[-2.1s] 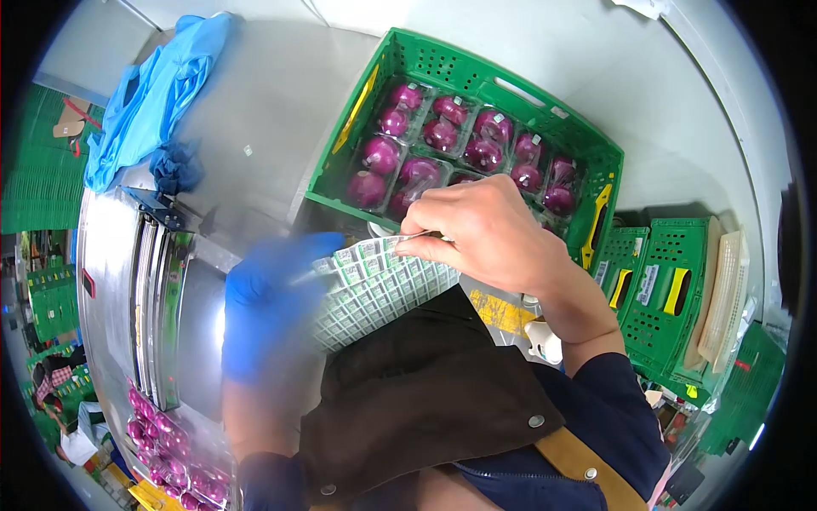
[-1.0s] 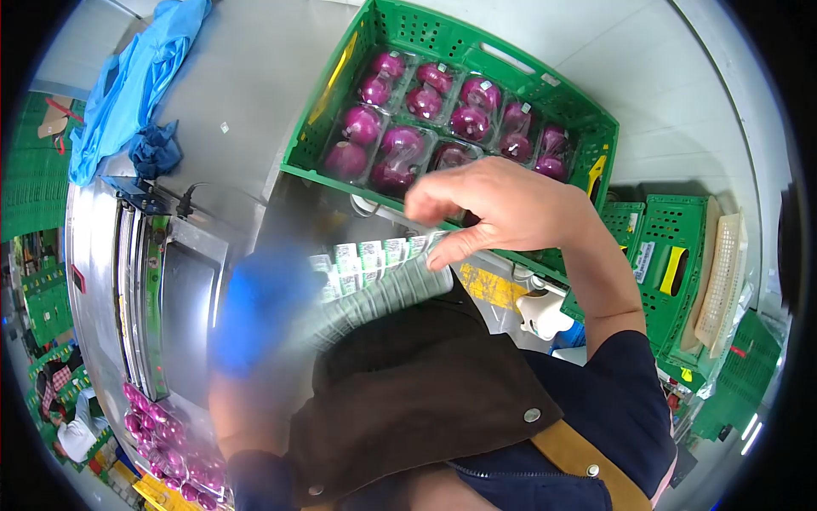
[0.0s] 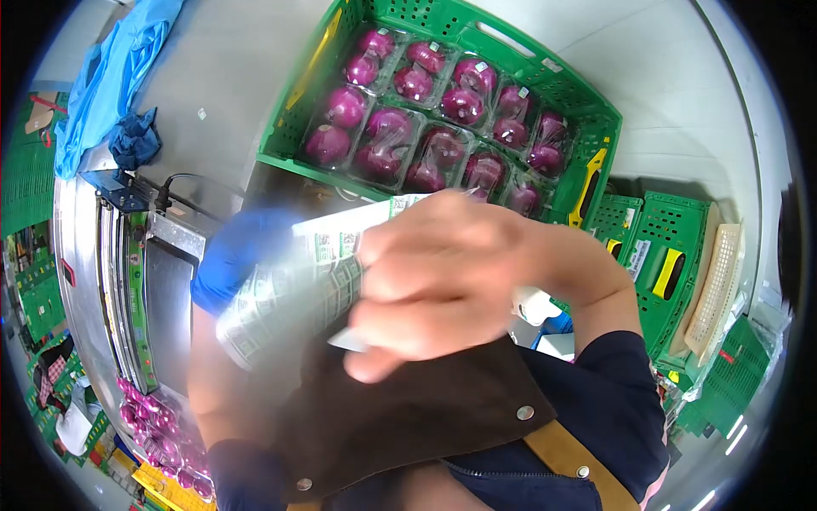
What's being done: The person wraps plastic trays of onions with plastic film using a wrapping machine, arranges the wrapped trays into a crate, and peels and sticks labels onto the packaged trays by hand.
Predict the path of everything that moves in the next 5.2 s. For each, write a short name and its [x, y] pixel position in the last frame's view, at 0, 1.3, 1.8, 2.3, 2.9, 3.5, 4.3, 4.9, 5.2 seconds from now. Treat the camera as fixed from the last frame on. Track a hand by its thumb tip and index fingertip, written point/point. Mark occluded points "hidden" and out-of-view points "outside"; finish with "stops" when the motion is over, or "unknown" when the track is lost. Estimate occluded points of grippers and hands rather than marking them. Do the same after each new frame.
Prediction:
sheet of sticker labels: [300, 281] [318, 275] [314, 271] [306, 274] [284, 299] [248, 277] [182, 92] [203, 79] [161, 103]
left hand: [279, 240]/[296, 235] [230, 280]/[240, 270] [228, 279]/[237, 264] [220, 294]/[226, 282] [235, 282]/[243, 262] [174, 316]/[174, 304] [179, 146]/[177, 142] [163, 421]/[158, 413] [180, 423]/[182, 418]
right hand: [363, 329]/[385, 286] [501, 161]/[496, 158] [464, 133]/[458, 122] [408, 120]/[392, 107] [322, 190]/[313, 175] [348, 89]/[348, 74] [238, 132]/[228, 115] [208, 102]/[216, 76] [82, 256]/[76, 250]

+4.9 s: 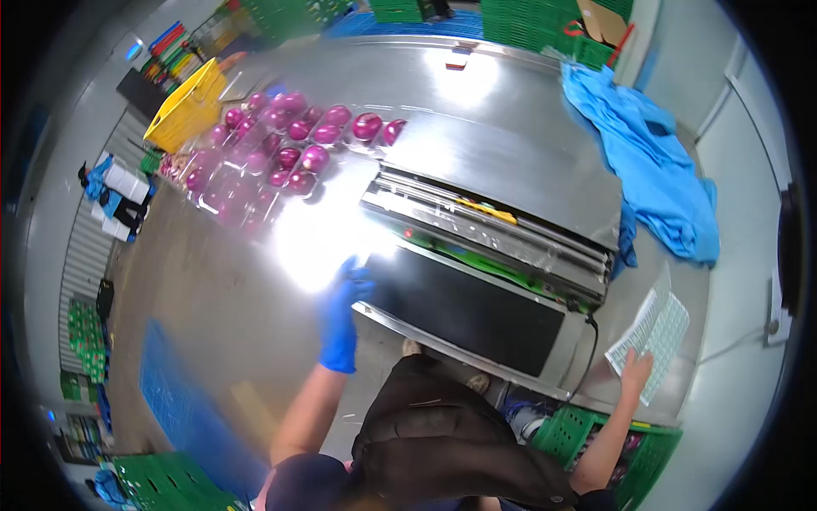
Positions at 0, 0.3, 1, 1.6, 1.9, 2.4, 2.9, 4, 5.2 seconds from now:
clear tray with two onions: [308, 170] [308, 170] [304, 199] [431, 134] [487, 159] [486, 157] [486, 157] [413, 345] [502, 424]
clear plastic wrapping film: [485, 236] [485, 236] [485, 236] [485, 236] [485, 236] [477, 240] [492, 166] [438, 356] hidden
left hand: [354, 281]/[355, 260] [298, 216]/[302, 214] [291, 227]/[295, 228] [378, 151]/[387, 148] [430, 166]/[439, 156] [379, 191]/[403, 182] [444, 118]/[450, 106] [354, 271]/[338, 286] [533, 399]/[531, 410]
right hand: [635, 348]/[648, 346] [603, 267]/[608, 252] [313, 186]/[340, 183] [449, 135]/[484, 146] [516, 178]/[538, 188] [546, 250]/[541, 244] [541, 145]/[549, 148] [512, 351]/[509, 372] [554, 433]/[551, 404]

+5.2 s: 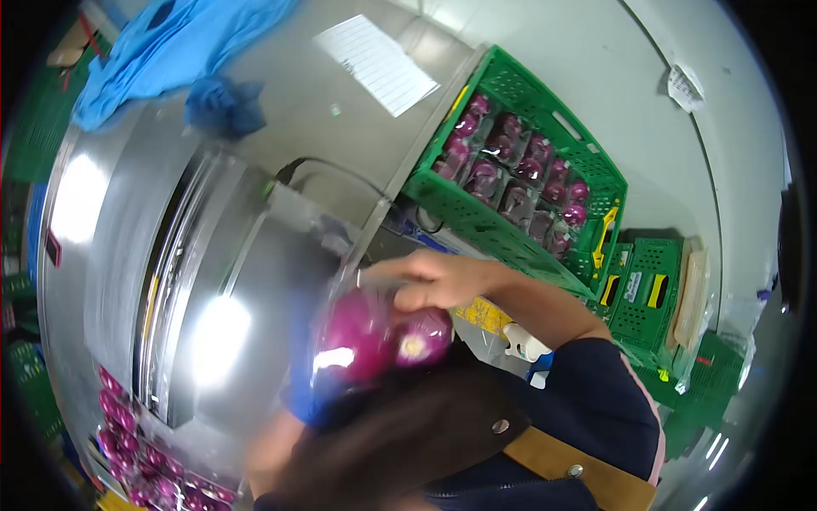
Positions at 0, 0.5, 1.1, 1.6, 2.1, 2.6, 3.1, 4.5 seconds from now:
clear tray with two onions: [383, 335] [498, 107] stops
clear tray with one onion: [106, 361] [106, 361] [106, 361] [110, 350] [163, 457] [170, 492] [100, 299] [62, 333]
clear plastic wrapping film: hidden hidden [215, 276] [215, 276] [215, 276] [215, 276] [215, 276] [135, 284]
left hand: [345, 319]/[371, 296] [300, 269]/[323, 253] [123, 444]/[116, 431] [128, 347]/[131, 339] [198, 455]/[199, 450] [201, 493]/[197, 489] [108, 330]/[109, 317] [89, 448]/[79, 434]
right hand: [401, 296]/[366, 275] [521, 102]/[509, 105] [502, 92]/[509, 107] [338, 114]/[324, 95] [184, 468]/[161, 456] [191, 491]/[157, 467] [106, 313]/[98, 263] [42, 227]/[37, 218]

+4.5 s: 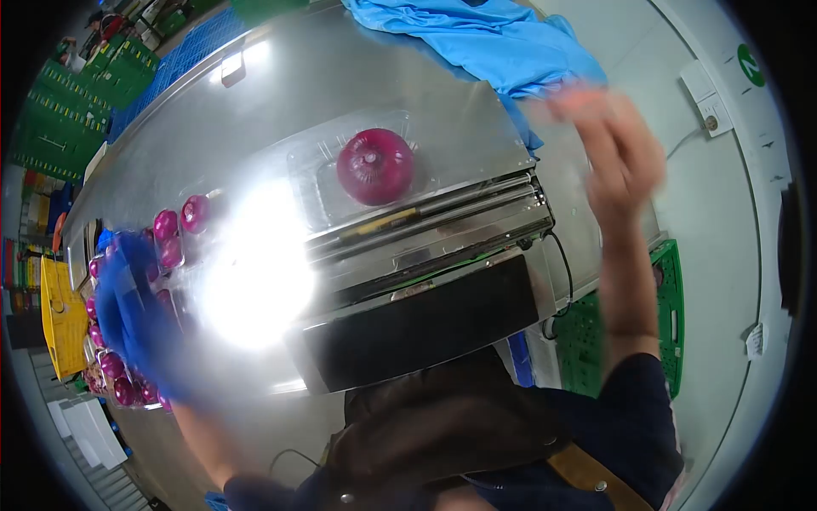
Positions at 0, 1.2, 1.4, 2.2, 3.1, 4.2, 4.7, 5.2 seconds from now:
clear tray with one onion: [368, 169] [429, 366] [427, 389] [503, 402] [656, 326] [650, 308] stops
clear plastic wrapping film: [370, 192] [437, 343] [422, 371] hidden hidden hidden hidden hidden
left hand: [159, 267]/[155, 240] [316, 366]/[323, 380] [351, 392]/[356, 393] [537, 377]/[529, 343] [645, 305]/[662, 294] [643, 294]/[665, 281] [641, 295]/[664, 281] [661, 327]/[674, 306]
right hand: [553, 122]/[540, 100] [501, 308]/[510, 332] [478, 348]/[478, 358] [551, 373]/[521, 366] [668, 325]/[669, 333] [667, 305]/[665, 314] [668, 303]/[666, 311] [665, 324]/[664, 316]

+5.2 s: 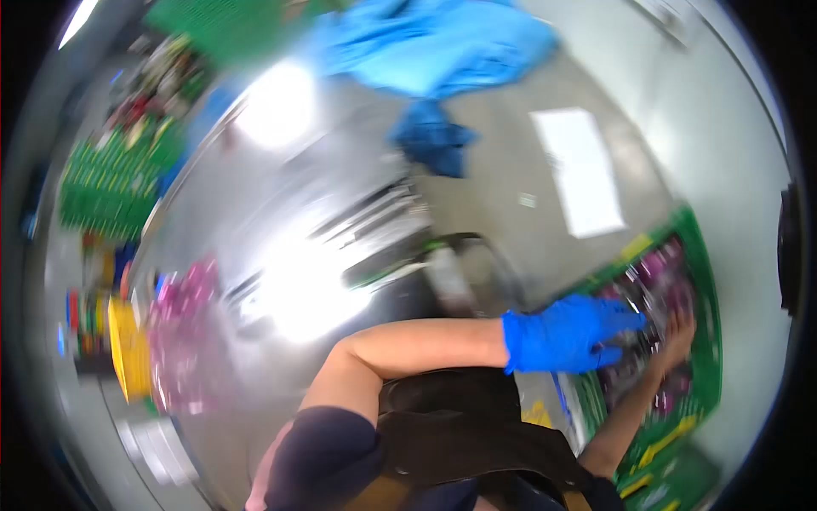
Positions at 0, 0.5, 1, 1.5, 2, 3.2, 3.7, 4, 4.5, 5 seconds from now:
clear tray with one onion: [214, 262] [214, 262] [217, 280] [245, 362] [220, 245] [259, 229] [291, 347] [300, 337] [370, 400] [366, 443]
clear plastic wrapping film: hidden [293, 284] [293, 284] [293, 284] [293, 284] [258, 215] [285, 308] [298, 323] [368, 388] hidden
left hand: [611, 352]/[638, 319] [218, 307]/[225, 303] [229, 311]/[232, 312] [246, 390]/[249, 382] [207, 269]/[212, 264] [220, 234]/[216, 219] [248, 344]/[261, 351] [248, 336]/[264, 346] [344, 394]/[349, 390] [386, 412]/[400, 402]
right hand: [689, 324]/[690, 312] [326, 329]/[338, 344] [229, 366]/[232, 360] [254, 385]/[241, 354] [217, 269]/[221, 229] [262, 195]/[291, 182] [299, 309]/[321, 321] [337, 299]/[353, 306] [373, 377]/[378, 373] [399, 399]/[403, 389]

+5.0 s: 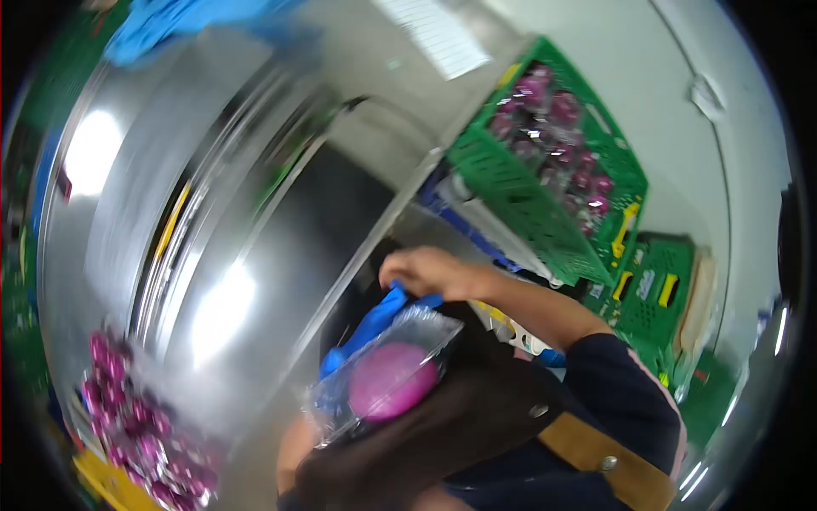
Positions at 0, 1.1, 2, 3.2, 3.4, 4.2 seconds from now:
clear tray with one onion: [387, 377] [583, 144] hidden [494, 246] [494, 246] hidden
clear tray with two onions: [108, 358] [108, 358] [108, 358] [147, 410] [105, 265] [112, 208]
clear plastic wrapping film: hidden hidden [109, 344] [109, 344] [109, 344] [165, 252]
left hand: [380, 327]/[381, 310] [473, 187]/[479, 198] [133, 376]/[140, 371] [168, 452]/[158, 443] [108, 340]/[96, 317] [162, 352]/[152, 329]
right hand: [389, 291]/[381, 282] [591, 154]/[590, 154] [217, 270]/[203, 270] [136, 425]/[101, 370] [81, 287]/[76, 234] [278, 123]/[255, 124]

